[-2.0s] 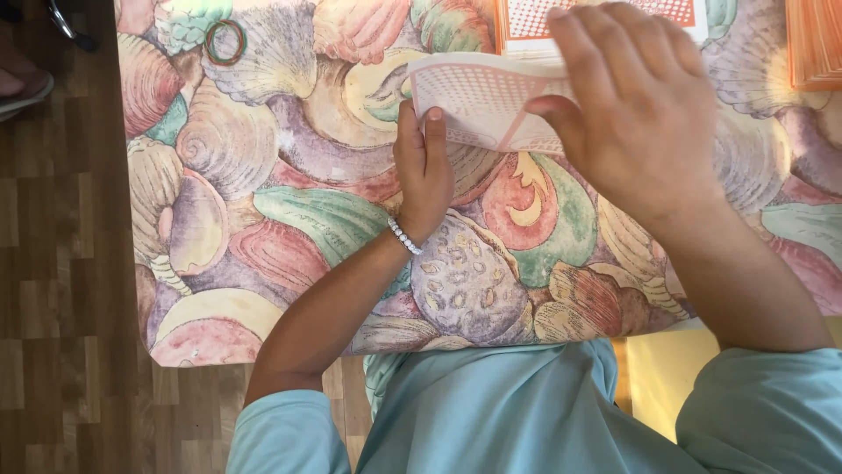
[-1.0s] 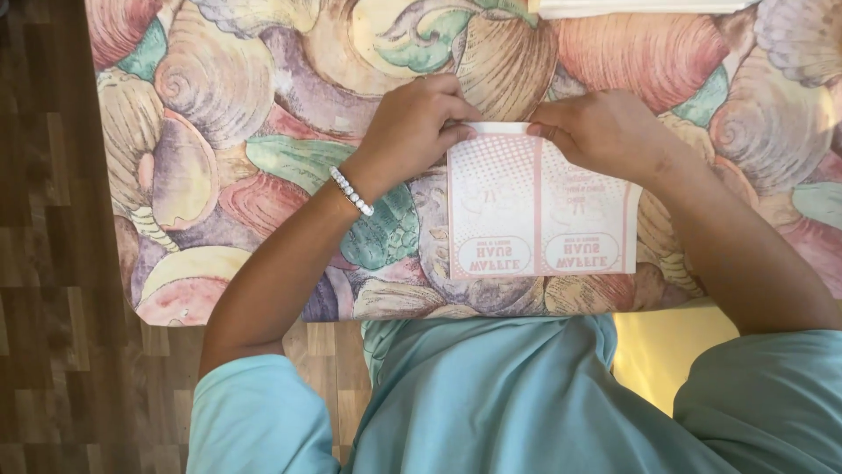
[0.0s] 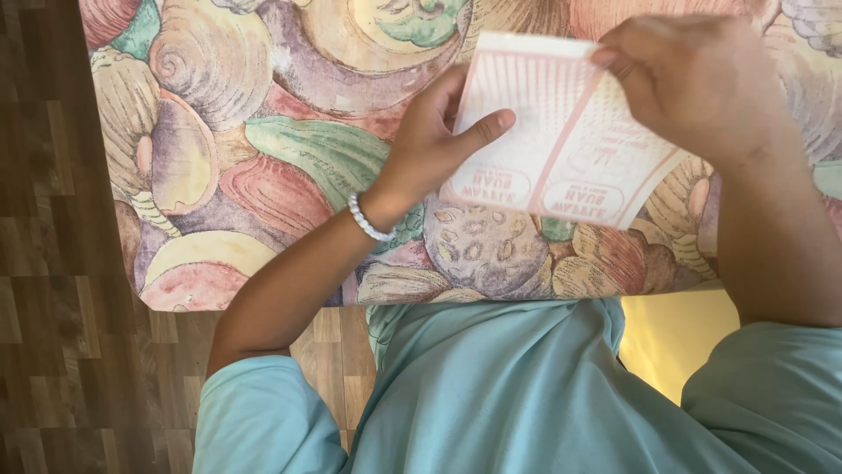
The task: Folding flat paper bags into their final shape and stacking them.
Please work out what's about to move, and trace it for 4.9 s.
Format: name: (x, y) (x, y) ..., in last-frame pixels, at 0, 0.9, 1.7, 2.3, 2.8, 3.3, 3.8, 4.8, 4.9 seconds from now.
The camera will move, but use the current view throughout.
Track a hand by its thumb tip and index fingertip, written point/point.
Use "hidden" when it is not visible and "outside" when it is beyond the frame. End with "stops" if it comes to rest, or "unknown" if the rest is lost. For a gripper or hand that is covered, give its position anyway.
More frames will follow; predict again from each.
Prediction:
white and pink printed paper bag sheets: (566, 134) (567, 74) (570, 72) (567, 201) (533, 191) stops
left hand: (506, 114)/(493, 76) (452, 76)/(453, 71) (447, 70)/(460, 72) (436, 164)/(437, 139) (457, 126)/(458, 119) (447, 114)/(454, 113) (448, 112)/(448, 120) (453, 133)/(456, 128) (450, 131)/(458, 127)
right hand: (596, 51)/(605, 61) (613, 81)/(661, 47) (676, 55)/outside (578, 104)/(586, 112) (529, 120)/(532, 119) (527, 112)/(538, 108) (540, 100)/(530, 112) (549, 125)/(541, 136) (548, 127)/(540, 135)

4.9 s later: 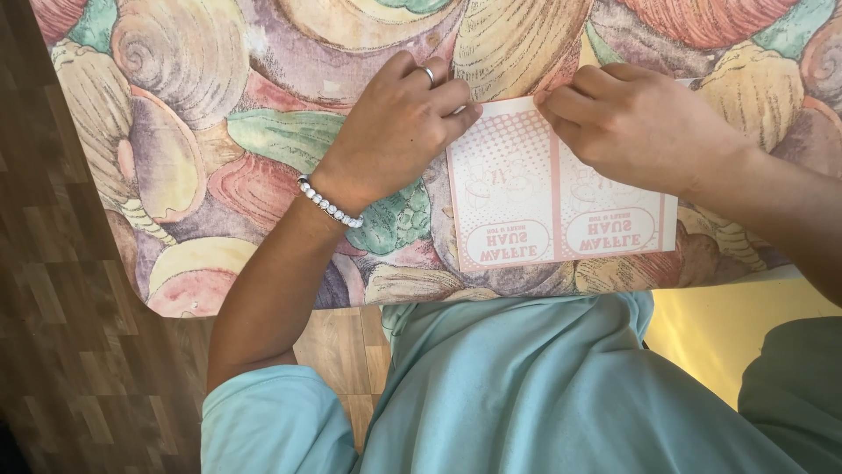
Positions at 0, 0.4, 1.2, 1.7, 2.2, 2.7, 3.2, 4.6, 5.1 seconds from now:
left hand: (464, 116)/(474, 110) (465, 113)/(477, 105) (467, 106)/(477, 105) (483, 135)/(498, 112) (512, 151)/(508, 92) (512, 154)/(519, 88) (511, 159)/(530, 89) (512, 163)/(529, 93) (523, 145)/(539, 87)
right hand: (582, 105)/(572, 115) (568, 110)/(534, 97) (567, 111)/(524, 97) (563, 106)/(526, 95) (648, 73)/(637, 87) (657, 91)/(621, 89) (658, 85)/(606, 83) (641, 91)/(599, 86) (645, 90)/(609, 86)

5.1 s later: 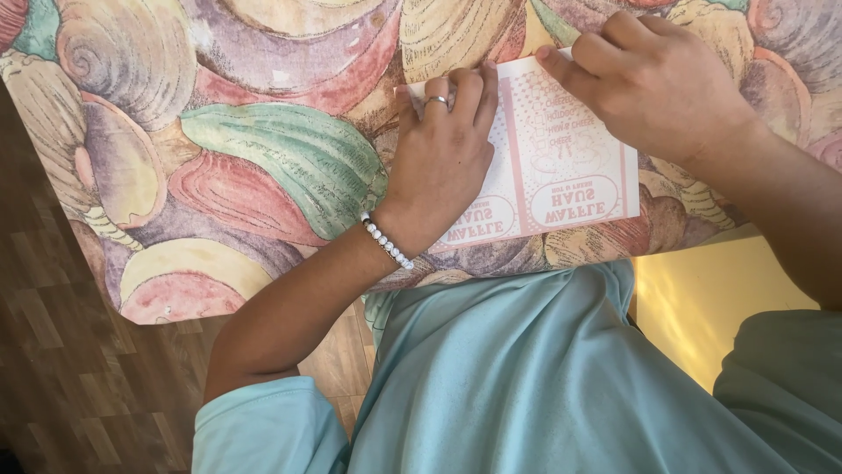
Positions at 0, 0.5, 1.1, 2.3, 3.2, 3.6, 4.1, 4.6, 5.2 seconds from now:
left hand: (476, 124)/(482, 63) (486, 111)/(503, 56) (493, 108)/(535, 49) (432, 129)/(452, 77) (427, 136)/(435, 74) (407, 134)/(425, 84) (409, 134)/(428, 80) (408, 130)/(428, 80) (408, 136)/(423, 81)
right hand: (589, 58)/(554, 58) (625, 45)/(595, 51) (622, 42)/(592, 53) (641, 57)/(616, 32) (563, 92)/(530, 54) (578, 77)/(570, 65) (455, 102)/(450, 92) (535, 82)/(515, 85) (605, 52)/(598, 43)

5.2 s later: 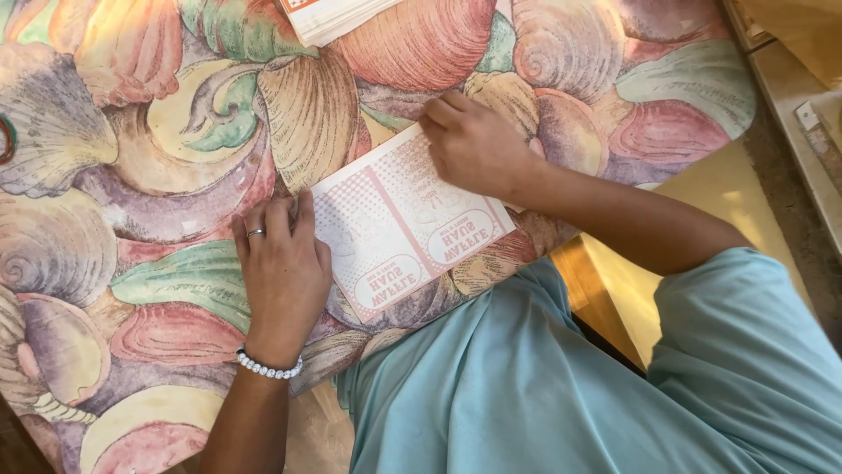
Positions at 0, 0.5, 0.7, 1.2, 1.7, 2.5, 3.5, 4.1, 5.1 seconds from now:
white and pink printed paper bag sheets: (401, 217) (401, 218) (402, 220) (401, 222) (402, 222) (407, 150) (390, 172) (394, 191) (403, 213)
left hand: (308, 241)/(305, 196) (311, 240)/(307, 197) (311, 241)/(306, 197) (315, 231)/(307, 200) (373, 201)/(351, 164) (340, 172)/(330, 155) (369, 189)/(348, 227) (371, 207)/(350, 243) (335, 210)/(306, 181)
right hand: (430, 134)/(425, 128) (367, 173)/(365, 175) (424, 138)/(424, 140) (388, 165)/(387, 172) (437, 133)/(439, 136) (490, 129)/(451, 62) (276, 125)/(313, 121) (271, 118)/(268, 97) (308, 155)/(300, 150)

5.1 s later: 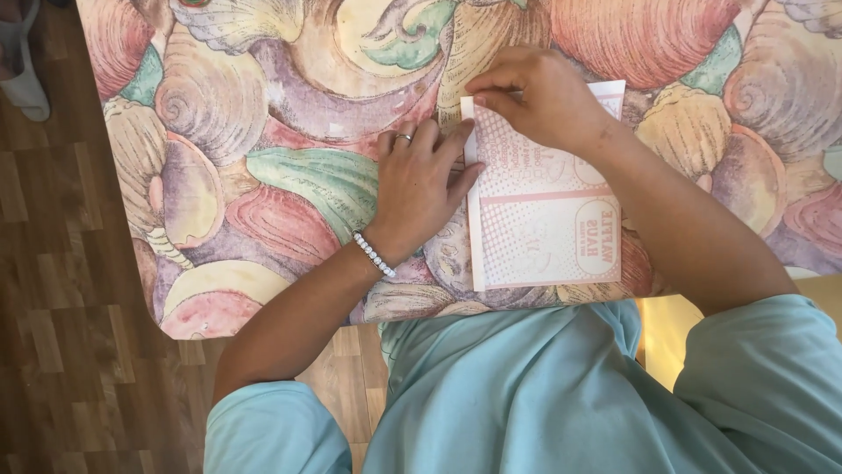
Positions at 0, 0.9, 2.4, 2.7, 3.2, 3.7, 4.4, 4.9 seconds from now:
white and pink printed paper bag sheets: (546, 192) (532, 199) (522, 194) stops
left hand: (483, 162)/(469, 123) (458, 133)/(461, 135) (458, 152)/(447, 112) (457, 154)/(447, 110) (456, 153)/(446, 104) (455, 150)/(442, 107) (452, 150)/(473, 99) (454, 143)/(474, 107)
right hand: (475, 98)/(468, 90) (462, 112)/(460, 105) (472, 111)/(479, 116) (483, 114)/(487, 120) (481, 114)/(474, 110) (480, 109)/(477, 112) (495, 115)/(497, 127) (603, 94)/(577, 104)

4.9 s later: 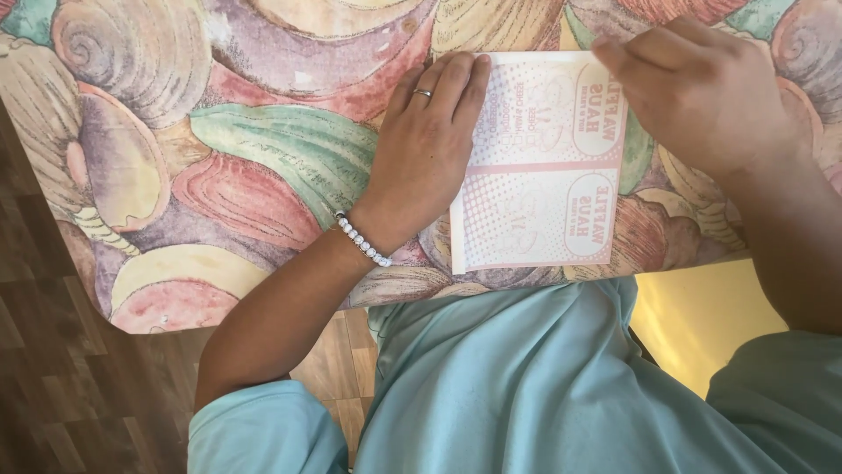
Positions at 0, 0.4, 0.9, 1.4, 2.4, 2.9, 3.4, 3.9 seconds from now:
left hand: (457, 105)/(483, 59) (454, 108)/(481, 56) (452, 106)/(494, 52) (462, 103)/(497, 53) (473, 114)/(505, 51) (466, 110)/(507, 49) (467, 103)/(518, 48) (456, 106)/(505, 55)
right hand: (638, 44)/(605, 55) (641, 57)/(600, 65) (642, 55)/(599, 65) (644, 57)/(618, 51) (633, 52)/(611, 75) (610, 63)/(581, 61) (605, 65)/(566, 63) (646, 50)/(644, 81)

